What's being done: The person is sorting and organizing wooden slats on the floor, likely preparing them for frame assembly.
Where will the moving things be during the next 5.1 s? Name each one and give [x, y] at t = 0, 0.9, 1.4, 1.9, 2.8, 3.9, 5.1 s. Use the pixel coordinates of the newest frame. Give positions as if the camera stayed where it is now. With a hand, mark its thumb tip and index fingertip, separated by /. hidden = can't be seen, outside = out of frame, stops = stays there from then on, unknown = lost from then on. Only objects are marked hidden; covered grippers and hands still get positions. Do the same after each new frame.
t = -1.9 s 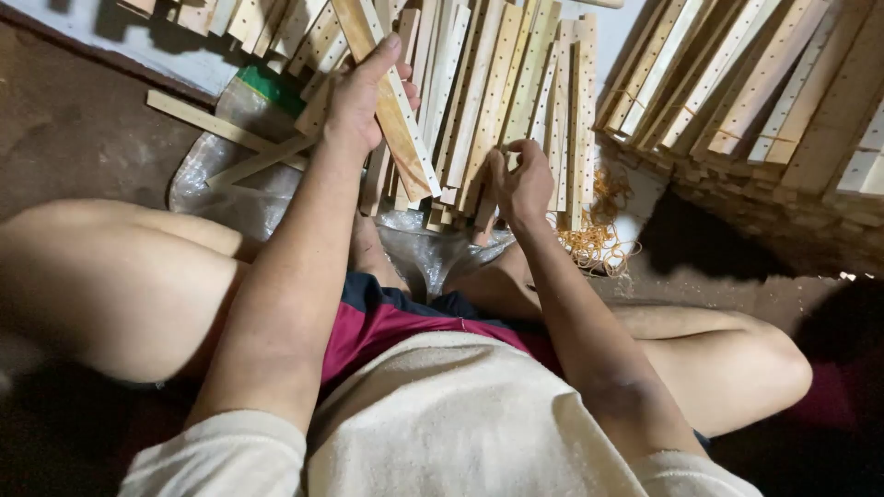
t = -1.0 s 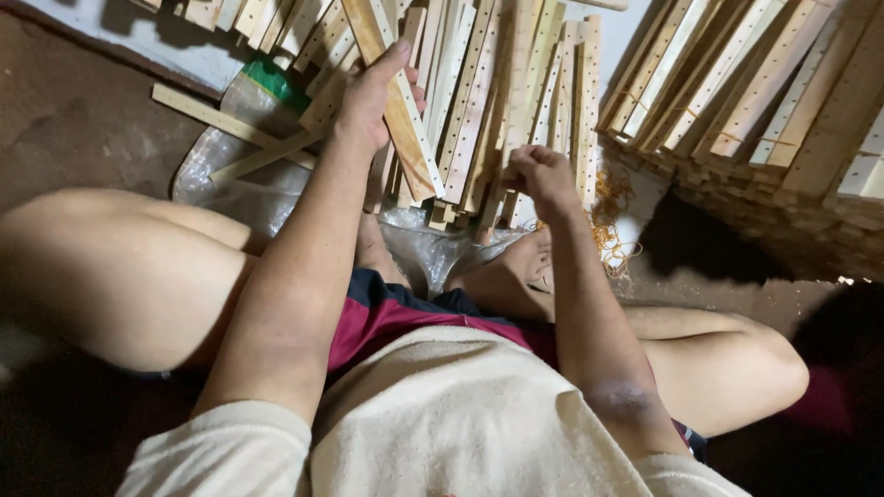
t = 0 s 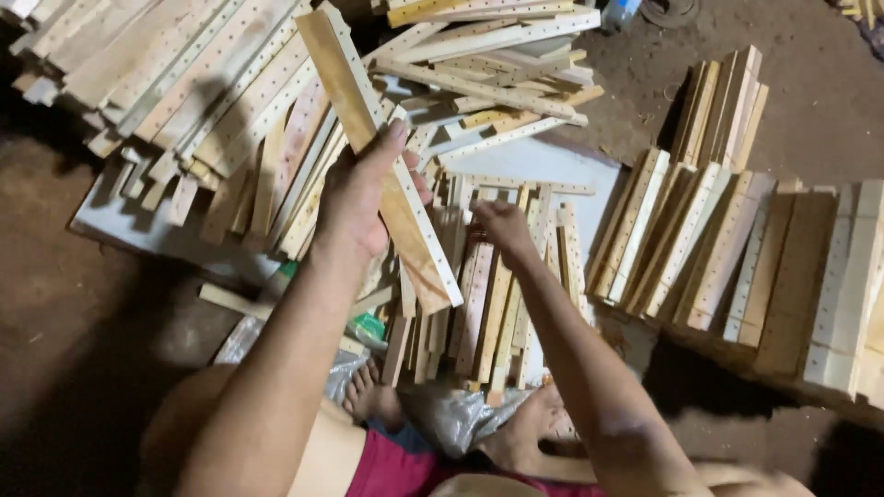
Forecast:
bundle of drilled wooden slats: [380, 155] [389, 172] [394, 172] [395, 178] [397, 183] [392, 192] [449, 200]
narrow cream wooden slat: hidden hidden hidden [503, 242] [498, 265] hidden hidden
thin tan wooden slat: hidden hidden hidden hidden [516, 158] [470, 232] [476, 395]
left hand: [401, 125]/[392, 147] [411, 159]/[403, 177] [414, 156]/[404, 174] [416, 159]/[405, 178] [419, 163]/[405, 182] [407, 166]/[411, 176] [475, 178]/[459, 192]
right hand: [464, 202]/[470, 210] [501, 330]/[508, 318] [471, 175]/[469, 185] [474, 297]/[495, 297] [557, 169]/[559, 181] [486, 309]/[494, 332] [522, 172]/[542, 165]

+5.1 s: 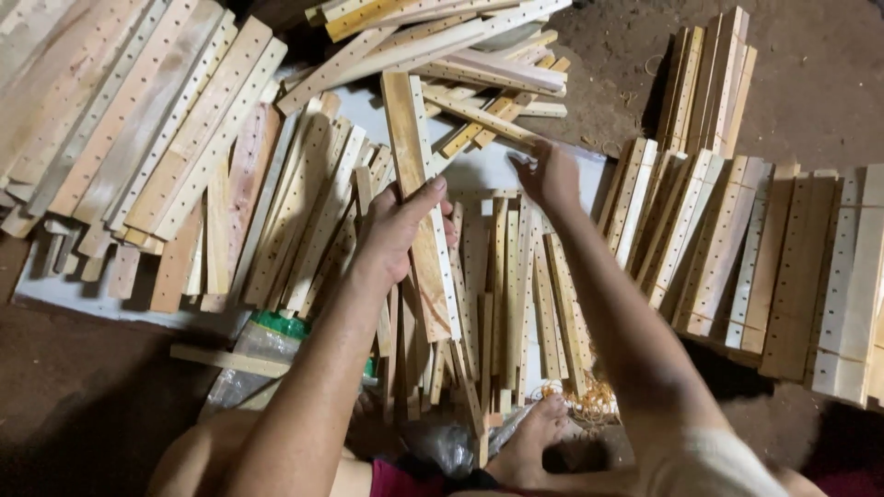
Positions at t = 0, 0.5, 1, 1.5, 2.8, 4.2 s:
bundle of drilled wooden slats: [421, 207] [421, 206] [420, 219] [421, 248] [405, 251] [404, 257]
golden wooden slat: [481, 119] [492, 190] stops
small bunch of tan slats: hidden [470, 85] [488, 237] [483, 291] [470, 271] [470, 271]
left hand: [447, 181]/[433, 195] [439, 181]/[428, 197] [440, 199]/[429, 213] [438, 219]/[424, 214] [426, 226]/[416, 218] [418, 221]/[406, 212]
right hand: [503, 158]/[525, 148] [489, 130]/[505, 105] [494, 295]/[500, 302] [505, 333]/[504, 355] [510, 315]/[506, 321] [475, 363]/[487, 353]

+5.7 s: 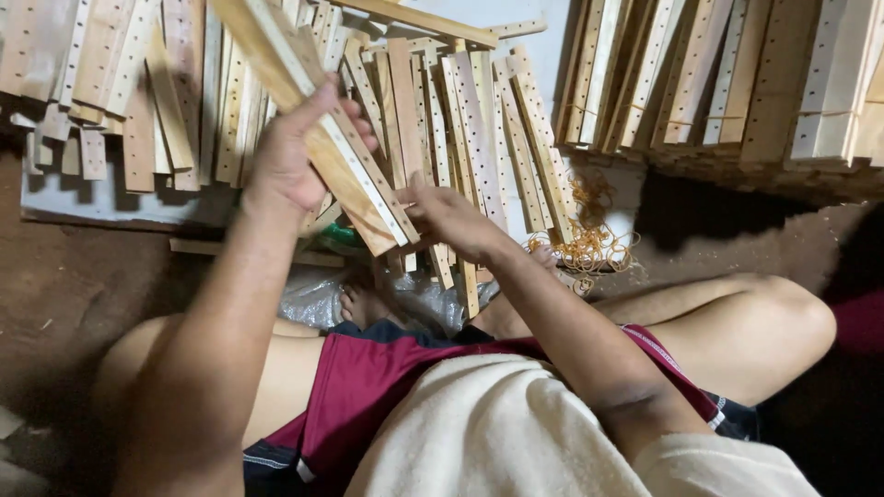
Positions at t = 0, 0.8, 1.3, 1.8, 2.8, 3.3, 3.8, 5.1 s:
bundle of drilled wooden slats: [320, 124] [287, 116] [260, 114] [264, 112] [275, 118] [258, 84] [248, 127] [233, 97]
brown drilled wooden slat: [348, 131] [315, 117] [288, 111] [292, 111] [299, 117] [275, 60] [274, 124] [235, 65]
light brown wooden slat: hidden hidden hidden hidden [397, 115] [238, 74] [232, 125] hidden
pale yellow wooden slat: hidden hidden hidden hidden hidden hidden [357, 127] [214, 88]
left hand: [331, 90]/[340, 78] [250, 60]/[270, 50] [233, 63]/[242, 55] [232, 58]/[256, 61] [182, 56]/[269, 48] [214, 86]/[247, 55] [233, 90]/[250, 84] [181, 92]/[212, 59]
right hand: [418, 175]/[390, 203] [464, 172]/[470, 177] [494, 135]/[489, 147] [489, 145]/[504, 132] [409, 158]/[404, 159] [293, 155]/[292, 107] [350, 139]/[351, 117] [259, 153]/[270, 105]

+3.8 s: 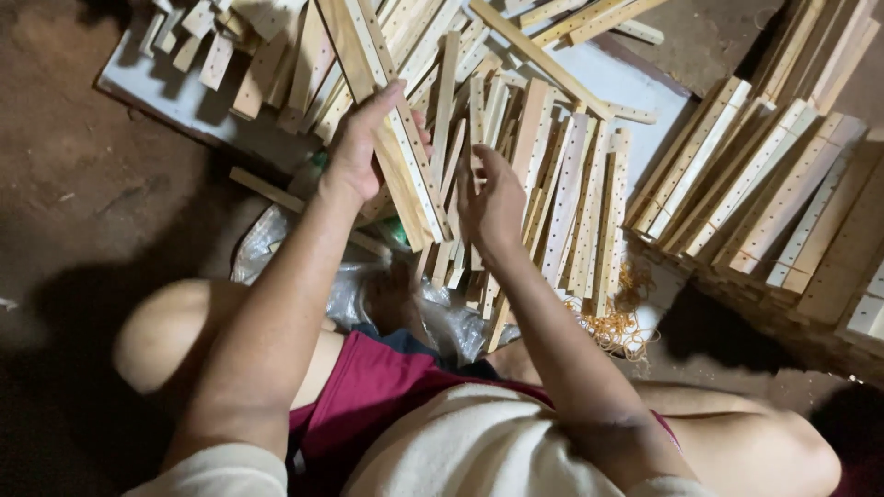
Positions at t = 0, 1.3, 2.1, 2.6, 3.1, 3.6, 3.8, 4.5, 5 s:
bundle of drilled wooden slats: [389, 124] [384, 92] [382, 96] [386, 102] [398, 126] [383, 117] [378, 115] [386, 127] [486, 142]
brown drilled wooden slat: [413, 131] [401, 66] [404, 102] [405, 110] [406, 112] [406, 115] [400, 113] [461, 130] [505, 143]
pale yellow wooden slat: [477, 159] [373, 77] [372, 104] [375, 109] [392, 130] [378, 123] [372, 123] [379, 132] [475, 143]
left hand: [398, 90]/[406, 87] [348, 73]/[376, 49] [382, 67]/[399, 63] [378, 65]/[388, 64] [386, 65]/[410, 69] [348, 57]/[396, 59] [342, 61]/[387, 51] [345, 63]/[385, 67] [495, 84]/[507, 69]
right hand: [466, 167]/[474, 148] [384, 149]/[410, 110] [476, 182]/[485, 199] [461, 208]/[465, 215] [462, 218]/[466, 216] [409, 205]/[415, 203] [384, 199]/[383, 205] [388, 217]/[379, 216] [580, 224]/[583, 214]

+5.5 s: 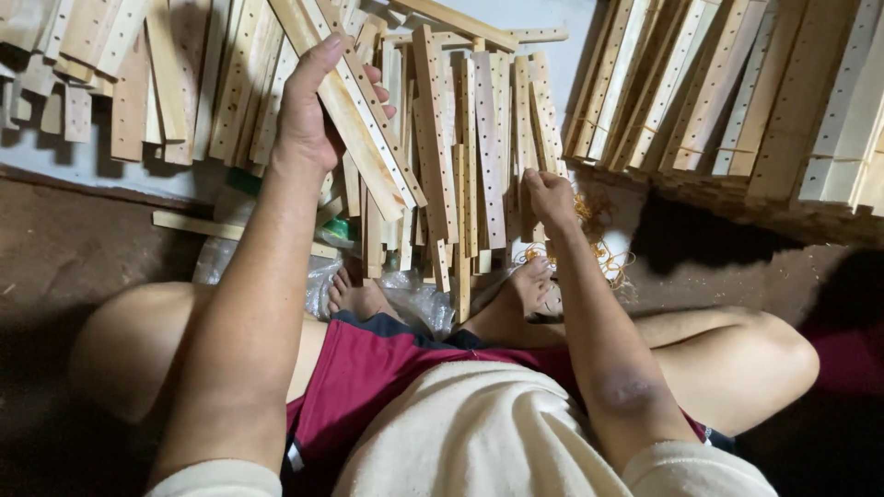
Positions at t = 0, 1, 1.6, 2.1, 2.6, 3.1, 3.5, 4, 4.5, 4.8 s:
bundle of drilled wooden slats: [352, 97] [336, 107] [342, 93] [364, 113] [370, 108] [376, 99] [335, 72] [350, 101] [349, 111] [359, 115]
brown drilled wooden slat: [376, 99] [358, 103] [372, 110] [383, 116] [396, 115] hidden hidden hidden hidden hidden
pale yellow wooden slat: [340, 104] [323, 111] hidden hidden hidden hidden hidden hidden hidden hidden
cream drilled wooden slat: [525, 145] [494, 147] [348, 92] [361, 117] [372, 115] hidden hidden hidden hidden hidden
yellow drilled wooden slat: hidden hidden [483, 122] [483, 122] [485, 136] [402, 88] [340, 71] [364, 95] [359, 111] [362, 115]
left hand: [334, 47]/[354, 37] [311, 51]/[338, 41] [346, 61]/[367, 70] [324, 57]/[358, 43] [351, 62]/[375, 51] [375, 58]/[389, 70] [325, 42]/[340, 9] [336, 57]/[373, 31] [350, 53]/[373, 52] [368, 61]/[381, 60]
right hand: [531, 172]/[523, 183] [493, 186]/[496, 204] [383, 148]/[380, 133] [505, 208]/[506, 210] [485, 150]/[478, 176] [406, 133]/[424, 124] [491, 158]/[471, 138] [379, 213]/[385, 182] [583, 196]/[598, 179] [587, 199]/[592, 198]

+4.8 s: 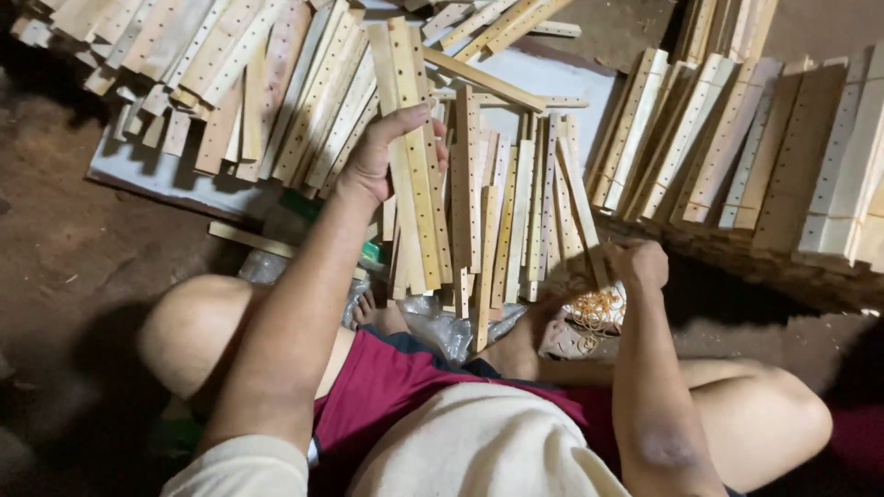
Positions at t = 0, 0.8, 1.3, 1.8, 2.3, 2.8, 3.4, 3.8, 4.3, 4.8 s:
bundle of drilled wooden slats: [412, 159] [424, 182] [430, 214] [445, 196] [460, 195] [324, 99] [396, 132] [449, 236] [432, 172] [444, 193]
yellow drilled wooden slat: [417, 159] [424, 183] hidden hidden hidden hidden hidden hidden hidden hidden
orange rubber band: hidden [474, 148] [499, 138] [480, 139] [489, 161] hidden hidden hidden [409, 272] [412, 289]
left hand: [425, 115]/[435, 115] [447, 146]/[460, 164] [451, 213]/[463, 218] [476, 196]/[477, 195] [485, 210]/[461, 216] [264, 41]/[285, 34] [365, 79]/[354, 100] [478, 263]/[446, 246] [470, 153]/[451, 176] [478, 153]/[471, 161]
right hand: [614, 250]/[619, 250] [475, 130]/[475, 137] [518, 73]/[484, 94] [595, 5]/outside [518, 6]/outside [601, 155]/[547, 111] [441, 218]/[443, 195] [503, 248]/[498, 225] [579, 301]/[590, 295] [583, 251]/[584, 257]

